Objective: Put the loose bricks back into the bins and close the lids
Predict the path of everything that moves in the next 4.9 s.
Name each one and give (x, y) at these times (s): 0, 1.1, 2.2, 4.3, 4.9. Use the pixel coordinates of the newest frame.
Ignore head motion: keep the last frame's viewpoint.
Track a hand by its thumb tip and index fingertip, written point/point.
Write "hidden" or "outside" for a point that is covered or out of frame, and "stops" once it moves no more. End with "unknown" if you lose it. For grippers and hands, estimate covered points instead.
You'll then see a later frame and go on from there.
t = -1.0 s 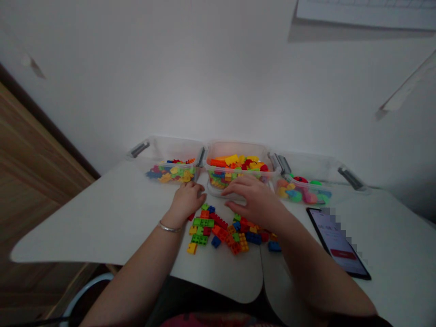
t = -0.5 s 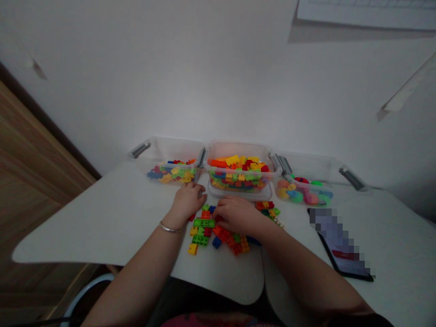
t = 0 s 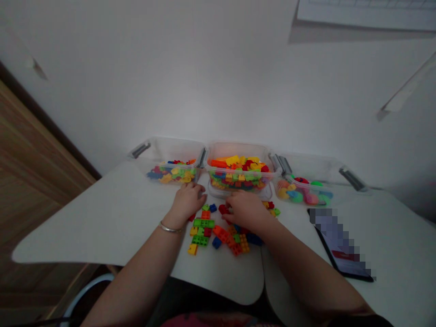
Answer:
long red brick: (224, 210) (246, 177) (247, 166) stops
small yellow brick: (193, 249) (193, 249) (193, 249) (192, 252) (203, 232)
small yellow brick: (193, 232) (193, 232) (193, 232) (195, 223) (197, 217)
bunch of multicolored bricks: (241, 239) (241, 239) (241, 239) (248, 222) (252, 219)
left hand: (204, 195)/(203, 191) (205, 195)/(203, 191) (206, 195)/(205, 192) (198, 178)/(199, 183) unknown
right hand: (223, 215)/(229, 209) (248, 177)/(246, 175) (271, 164)/(269, 165) (192, 255)/(187, 246) (206, 225)/(204, 218)

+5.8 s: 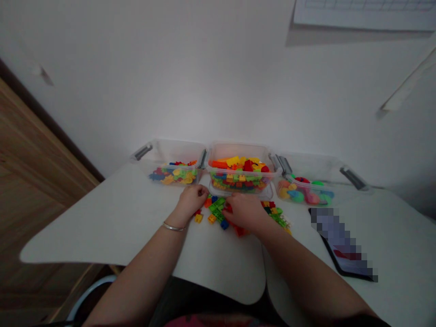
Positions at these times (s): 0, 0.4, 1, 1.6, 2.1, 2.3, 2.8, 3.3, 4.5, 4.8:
small red brick: (228, 209) (228, 207) (259, 162) (264, 165) (265, 168) (265, 170) (265, 170) (265, 170) hidden hidden
long green brick: (217, 212) (217, 212) (217, 212) (217, 212) (217, 212) (217, 212) (217, 212) (219, 208) (238, 168) (238, 171)
right hand: (224, 211)/(230, 208) (228, 207)/(229, 206) (261, 167)/(261, 159) (265, 165)/(266, 162) (245, 177)/(241, 178) (225, 197)/(222, 196) (225, 203)/(216, 196) (223, 206)/(217, 202) (245, 166)/(245, 163) (246, 169)/(242, 167)

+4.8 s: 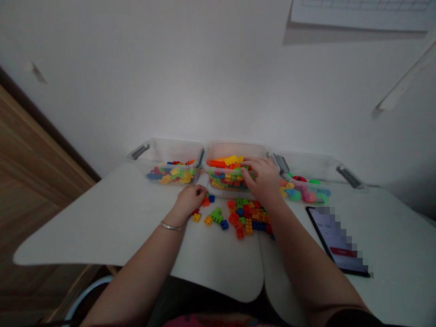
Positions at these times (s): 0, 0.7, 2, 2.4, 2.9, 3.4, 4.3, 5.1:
small green brick: (217, 212) (217, 212) (221, 209) (220, 195) (264, 158) (254, 167) hidden (251, 164)
right hand: (244, 168)/(240, 166) (229, 198)/(223, 195) (224, 210)/(218, 208) (221, 197)/(215, 192) (266, 161)/(267, 151) (252, 169)/(248, 165) (240, 175)/(239, 166) (218, 222)/(208, 217)

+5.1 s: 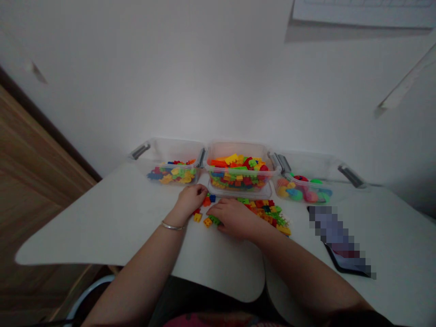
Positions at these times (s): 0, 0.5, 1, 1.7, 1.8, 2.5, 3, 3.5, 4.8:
green rectangular brick: (214, 219) (218, 208) (269, 153) (262, 166) (262, 166) hidden hidden hidden hidden
green square brick: hidden hidden (240, 202) (240, 202) (240, 202) hidden hidden (229, 204) (252, 163)
right hand: (219, 222)/(209, 217) (223, 213)/(212, 205) (265, 162)/(273, 146) (268, 161)/(274, 146) (273, 158)/(280, 142) (232, 206)/(230, 202) (229, 204)/(232, 202) (228, 204)/(228, 203) (246, 159)/(247, 153)

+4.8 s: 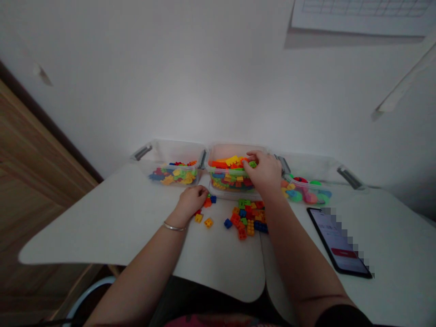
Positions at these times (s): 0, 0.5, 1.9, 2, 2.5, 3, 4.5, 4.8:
small green brick: hidden hidden (224, 209) (223, 209) (221, 206) (220, 204) (224, 166) (224, 166)
left hand: (206, 192)/(207, 195) (205, 191)/(207, 195) (199, 191)/(199, 193) stops
right hand: (246, 161)/(248, 155) (245, 167)/(241, 161) (228, 208)/(220, 206) (228, 209)/(222, 206) (225, 204)/(224, 205) (224, 202)/(222, 203) (229, 190)/(227, 189) (229, 206)/(225, 203)

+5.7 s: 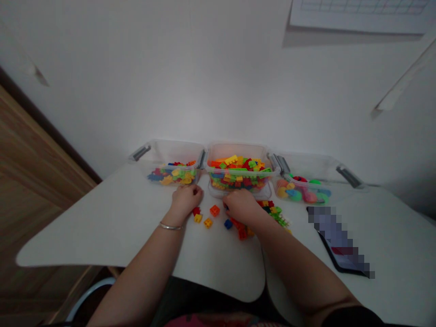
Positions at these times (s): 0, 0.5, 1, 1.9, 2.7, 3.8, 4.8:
small blue brick: (227, 208) (245, 164) (249, 158) (250, 167) (250, 167) (250, 167) hidden
orange square brick: (215, 211) (215, 211) (215, 211) (215, 211) (213, 210) (254, 156) hidden
right hand: (229, 207)/(227, 206) (245, 170)/(246, 167) (253, 163)/(253, 159) (225, 201)/(218, 198) (215, 213)/(211, 214) (256, 162)/(260, 157) (234, 178)/(232, 172)

